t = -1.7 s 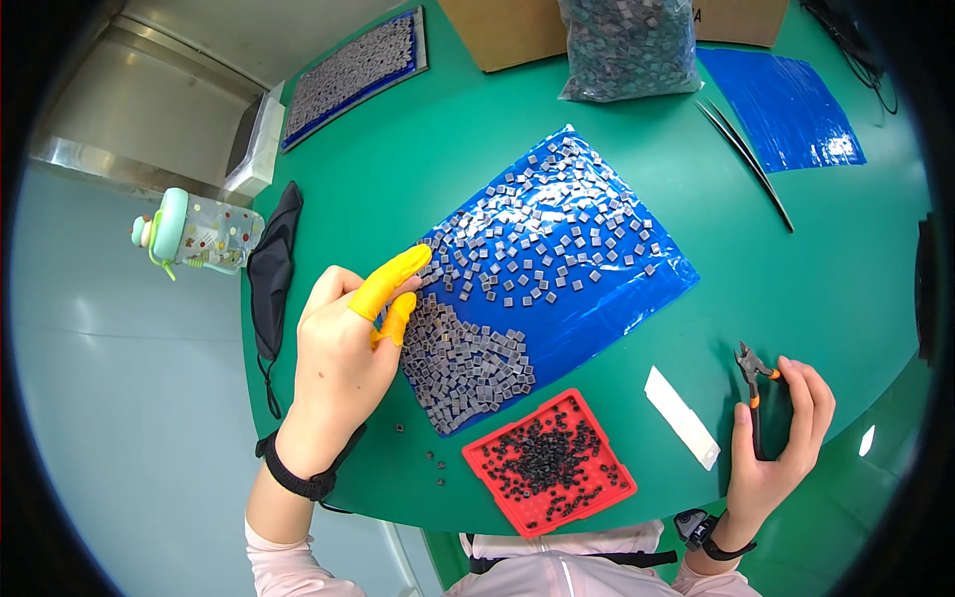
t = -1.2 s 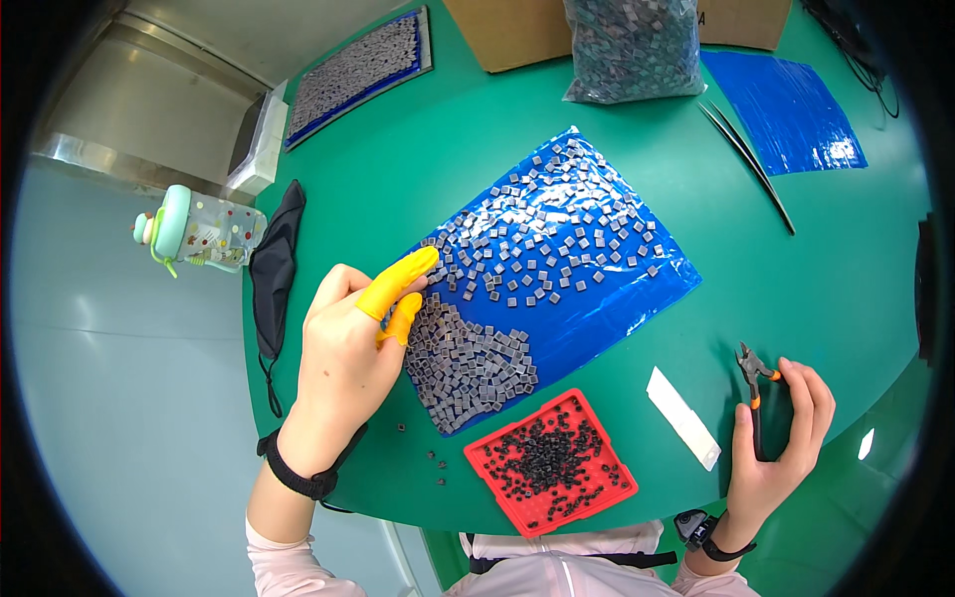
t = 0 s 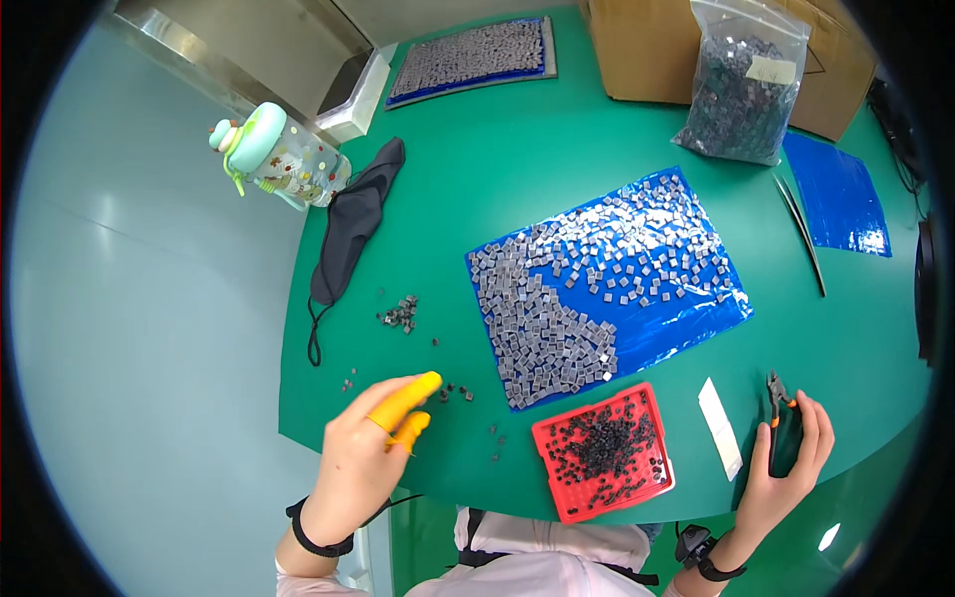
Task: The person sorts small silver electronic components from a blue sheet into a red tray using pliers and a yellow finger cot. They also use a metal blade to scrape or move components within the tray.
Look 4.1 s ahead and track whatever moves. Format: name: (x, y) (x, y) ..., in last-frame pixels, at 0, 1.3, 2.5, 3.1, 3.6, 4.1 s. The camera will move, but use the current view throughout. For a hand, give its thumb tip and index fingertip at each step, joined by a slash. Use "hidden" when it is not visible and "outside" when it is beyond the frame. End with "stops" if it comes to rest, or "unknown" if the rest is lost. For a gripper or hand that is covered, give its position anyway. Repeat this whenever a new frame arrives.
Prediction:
cutting pliers with black and orange handles: (780, 412) (609, 511) (594, 527) (587, 536) stops
small square grey component: hidden (554, 501) (542, 517) (540, 532) stops
left hand: (409, 421)/(424, 386) (545, 507)/(541, 481) (554, 519)/(546, 499) (532, 536)/(538, 527) (554, 529)/(556, 508) (547, 531)/(559, 516)
right hand: (771, 437)/(803, 397) (598, 527)/(635, 482) (582, 536)/(617, 501) (577, 548)/(608, 516) (579, 543)/(628, 510) (579, 547)/(617, 515)

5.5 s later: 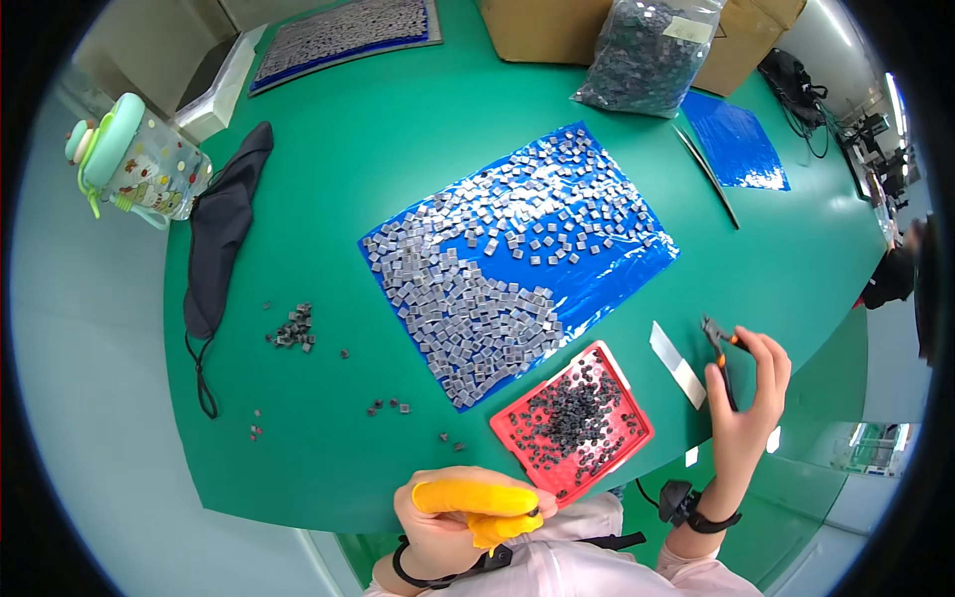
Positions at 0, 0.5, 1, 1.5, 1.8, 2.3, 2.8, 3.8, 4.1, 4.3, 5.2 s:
cutting pliers with black and orange handles: (725, 349) (737, 331) stops
flat metal blade with taped end: (677, 366) (679, 365) (702, 376) (626, 478) (622, 475) (620, 478) (615, 490) (642, 465) (620, 491) (616, 495) (610, 505)
small square grey component: (533, 512) (541, 513) (549, 515) hidden hidden hidden hidden (548, 528) (547, 529) (543, 529) (540, 534)
left hand: (530, 516)/(522, 495) (514, 501)/(523, 494) (545, 519)/(536, 490) (531, 520)/(546, 492) (535, 507)/(539, 494) (526, 514)/(539, 497) (524, 528)/(526, 506) (533, 517)/(528, 499) (523, 516)/(529, 496) (509, 501)/(501, 506) (523, 514)/(511, 505)
right hand: (710, 375)/(739, 337) (680, 401)/(697, 363) (699, 398)/(699, 377) (620, 487)/(636, 482) (613, 484)/(630, 480) (610, 484)/(625, 483) (601, 498)/(610, 498) (636, 473)/(638, 468) (587, 523)/(590, 502) (590, 518)/(587, 497) (587, 520)/(579, 502)

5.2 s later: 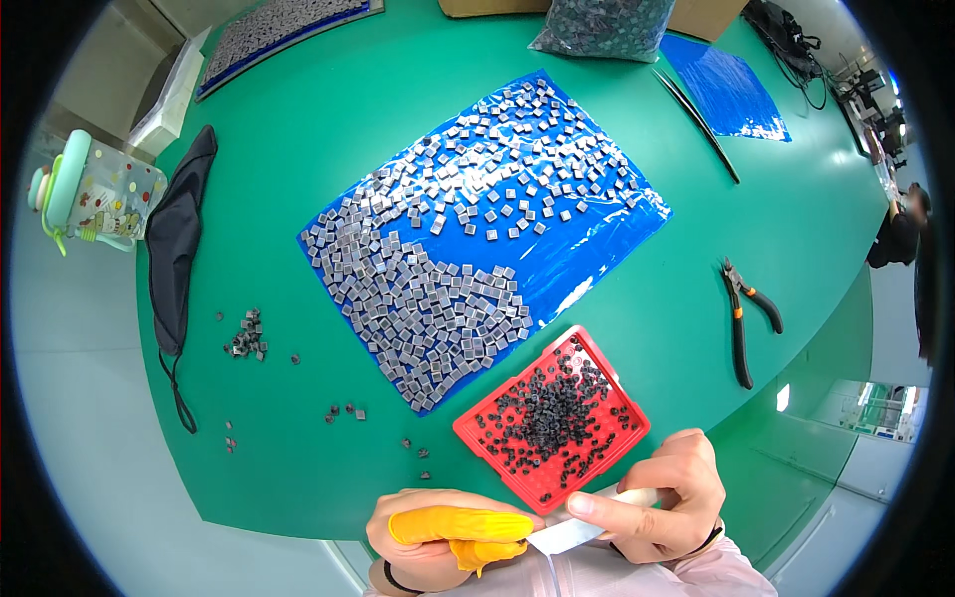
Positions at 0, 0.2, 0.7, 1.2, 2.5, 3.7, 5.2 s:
flat metal blade with taped end: (592, 521) (591, 520) (686, 397) (665, 371) (656, 371) hidden (660, 373)
small square grey component: (524, 540) (522, 539) (519, 529) hidden (382, 227) hidden hidden
small square grey component: (328, 418) (328, 418) (328, 418) (328, 418) (328, 418) (328, 418) (339, 402)
left hand: (504, 520)/(493, 508) (503, 521)/(490, 508) (517, 518)/(515, 499) (437, 528)/(413, 525) (350, 253)/(368, 209) (345, 264)/(375, 208) (328, 429)/(314, 410)
right hand: (576, 524)/(561, 510) (581, 510)/(561, 510) (671, 411)/(676, 363) (653, 391)/(660, 346) (649, 397)/(655, 348) unknown

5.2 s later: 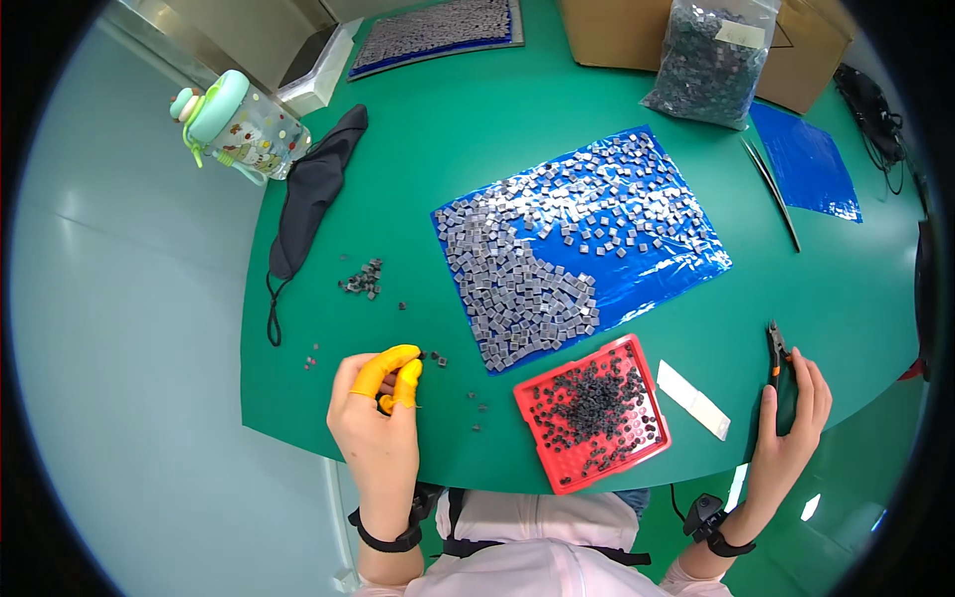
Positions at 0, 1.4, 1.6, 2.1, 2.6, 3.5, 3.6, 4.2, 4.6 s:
cutting pliers with black and orange handles: (780, 364) (621, 504) (623, 510) (613, 512) (609, 512) (617, 513) (617, 511) (620, 508) (627, 509)
small square grey component: (421, 357) (564, 499) (560, 506) (551, 513) (547, 515) (555, 519) (553, 515) (564, 507) (552, 497)
left hand: (405, 374)/(400, 354) (547, 491)/(550, 482) (552, 505)/(553, 487) (550, 514)/(562, 496) (531, 519)/(556, 502) (552, 523)/(553, 497) (555, 523)/(556, 493) (544, 515)/(547, 487) (553, 511)/(549, 480)
right hand: (777, 397)/(799, 355) (605, 517)/(628, 475) (606, 522)/(633, 483) (601, 527)/(621, 488) (596, 531)/(616, 491) (601, 531)/(624, 488) (601, 530)/(624, 486) (606, 525)/(627, 484) (611, 524)/(638, 479)

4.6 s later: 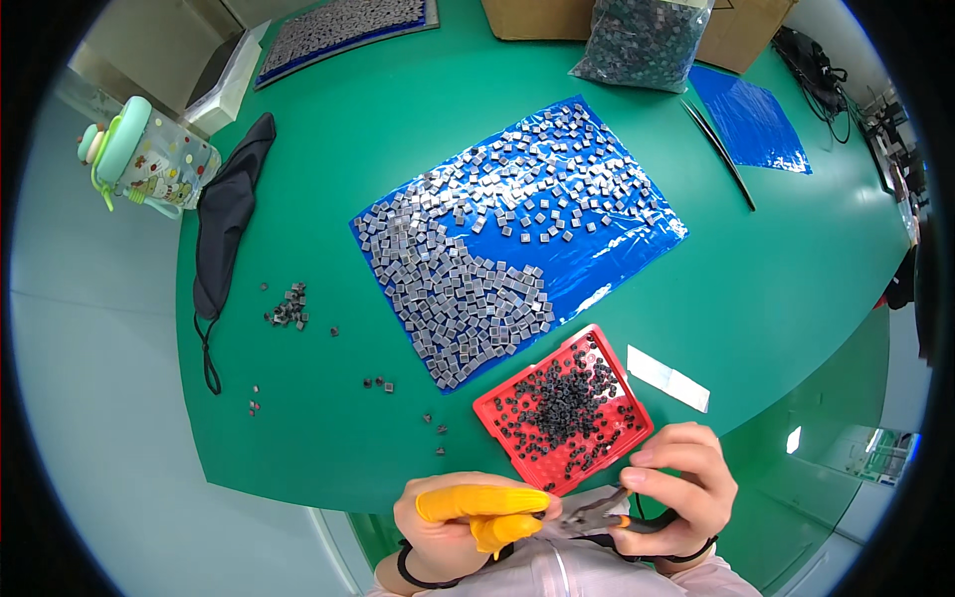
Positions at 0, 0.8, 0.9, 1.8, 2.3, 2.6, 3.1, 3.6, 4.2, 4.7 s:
cutting pliers with black and orange handles: (621, 510) (731, 371) (750, 353) (736, 338) (736, 338) (736, 338) (736, 338) (736, 338) (737, 355) (632, 500)
small square grey component: (539, 515) (390, 380) (406, 310) (439, 220) hidden hidden hidden hidden hidden hidden
small square grey component: (367, 381) (367, 381) (367, 381) (367, 381) (367, 381) (367, 381) (367, 381) (367, 381) (472, 455) (585, 513)
left hand: (542, 525)/(531, 494) (384, 399)/(369, 353) (388, 330)/(382, 299) (423, 231)/(425, 203) (409, 229)/(436, 191) (408, 249)/(437, 211) (405, 247)/(442, 209) (339, 426)/(330, 397) (397, 461)/(382, 453) (562, 525)/(535, 494)
right hand: (605, 519)/(625, 474) (711, 403)/(739, 345) (726, 386)/(755, 332) unknown

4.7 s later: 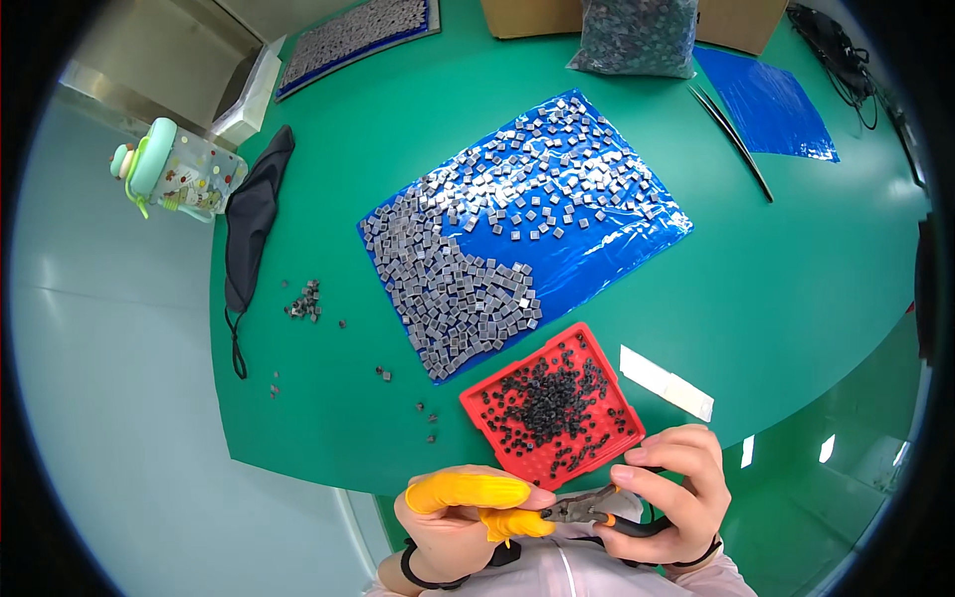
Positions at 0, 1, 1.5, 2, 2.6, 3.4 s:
left hand: (537, 523)/(510, 488) (558, 516)/(553, 488) (538, 525)/(555, 508) (545, 518)/(535, 484) (548, 514)/(539, 481) (548, 519)/(544, 489)

